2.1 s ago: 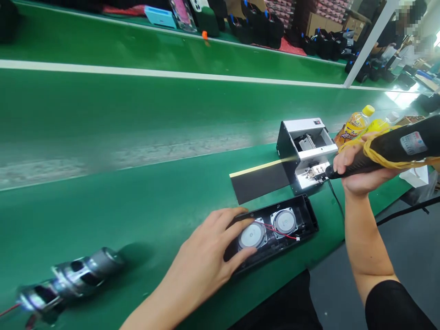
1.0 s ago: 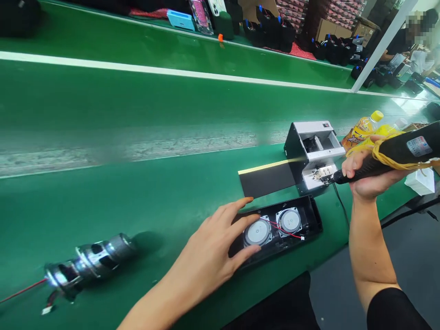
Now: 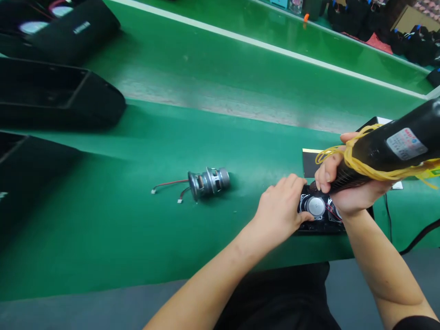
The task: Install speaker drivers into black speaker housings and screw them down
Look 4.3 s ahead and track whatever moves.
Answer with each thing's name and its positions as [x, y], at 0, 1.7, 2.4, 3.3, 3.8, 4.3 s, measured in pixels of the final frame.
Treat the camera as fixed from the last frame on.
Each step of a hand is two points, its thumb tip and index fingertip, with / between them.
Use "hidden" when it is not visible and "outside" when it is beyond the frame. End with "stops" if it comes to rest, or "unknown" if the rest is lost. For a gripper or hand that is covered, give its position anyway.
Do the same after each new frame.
black electric screwdriver with yellow cord: [385, 151] [346, 164] outside outside outside outside
left hand: [309, 219]/[302, 192] [302, 216]/[301, 192] [323, 225]/[340, 199] [344, 213]/[340, 221] [336, 225]/[343, 205] [328, 227]/[342, 203]
right hand: [410, 173]/[347, 141] [364, 185]/[313, 163] outside outside outside outside

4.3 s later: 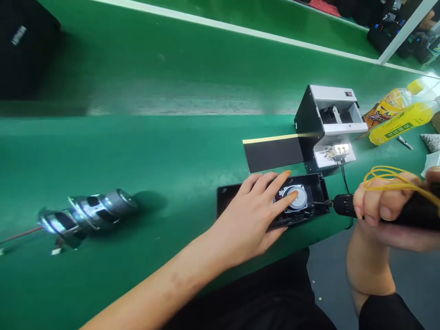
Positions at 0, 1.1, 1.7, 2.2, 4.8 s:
black electric screwdriver with yellow cord: [402, 207] [374, 225] [397, 209] outside hidden
left hand: [284, 226]/[296, 195] [286, 226]/[296, 198] [286, 225]/[296, 197] [282, 217]/[295, 197] [274, 232]/[293, 195]
right hand: outside/[429, 194] [363, 212]/[343, 226] outside/[436, 187] outside/[408, 127] unknown

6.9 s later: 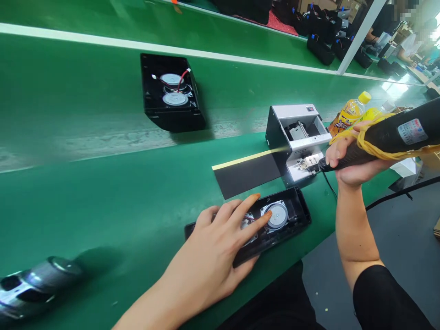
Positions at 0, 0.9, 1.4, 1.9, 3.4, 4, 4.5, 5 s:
black electric screwdriver with yellow cord: [388, 140] [384, 138] [355, 187] [314, 256] [281, 242] [299, 281] [364, 197] [385, 132]
black housing with two fitted drivers: [253, 229] [253, 229] [251, 233] [258, 231] [258, 231] [259, 231] [248, 235] [248, 237]
left hand: [249, 244]/[270, 216] [264, 254]/[271, 238] [238, 261]/[250, 231] [246, 262]/[251, 229] [249, 266]/[251, 230] [250, 268]/[252, 230] [235, 262]/[247, 230] [225, 269]/[234, 234]
right hand: [411, 154]/[353, 133] [418, 149]/[352, 136] unknown

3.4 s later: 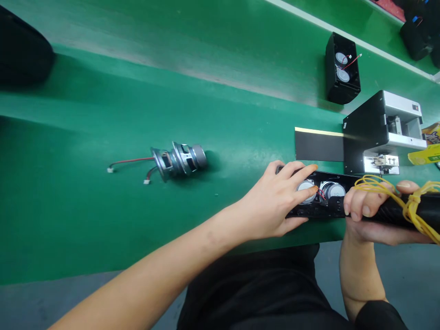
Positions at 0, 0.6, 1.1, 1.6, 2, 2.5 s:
black electric screwdriver with yellow cord: [395, 209] [399, 248] outside outside outside hidden
left hand: [304, 217]/[314, 191] [305, 219]/[315, 192] [300, 208]/[317, 188] [292, 209]/[305, 186] [289, 206]/[303, 189] [294, 216]/[304, 194]
right hand: outside/[412, 193] [369, 222]/[349, 241] outside outside outside unknown

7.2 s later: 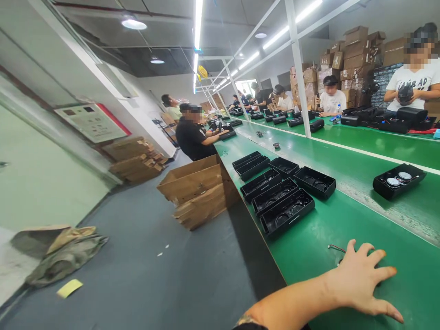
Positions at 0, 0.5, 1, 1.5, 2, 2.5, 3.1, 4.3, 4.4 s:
speaker driver with wire lead: [357, 266] [360, 265] [323, 226] [323, 237] [305, 243] [311, 241] [312, 240] [308, 233] [308, 233]
speaker driver with wire lead: [372, 272] [374, 271] [332, 225] [332, 233] stops
empty black speaker housing: [314, 182] [314, 182] [314, 182] [314, 182] [314, 182] [314, 182] [314, 182] [338, 172] [362, 177]
left hand: [403, 321]/[396, 277] [381, 287]/[380, 264] [344, 230]/[338, 215] [330, 248]/[324, 229] [310, 251]/[307, 232] [317, 258]/[315, 231] [318, 245]/[316, 230] [352, 187]/[345, 183] [377, 201]/[369, 201]

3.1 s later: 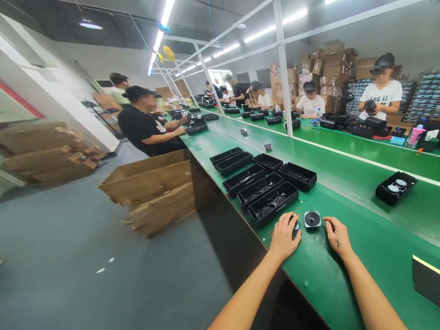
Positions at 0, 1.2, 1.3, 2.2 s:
empty black speaker housing: [297, 175] [318, 167] [337, 170] [407, 262]
left hand: [300, 229]/[299, 216] [329, 179]/[323, 177] [347, 188]/[341, 189] [338, 235]/[336, 214]
right hand: [321, 218]/[321, 222] [317, 225]/[310, 223] [331, 229]/[322, 225] [428, 257]/[414, 252]

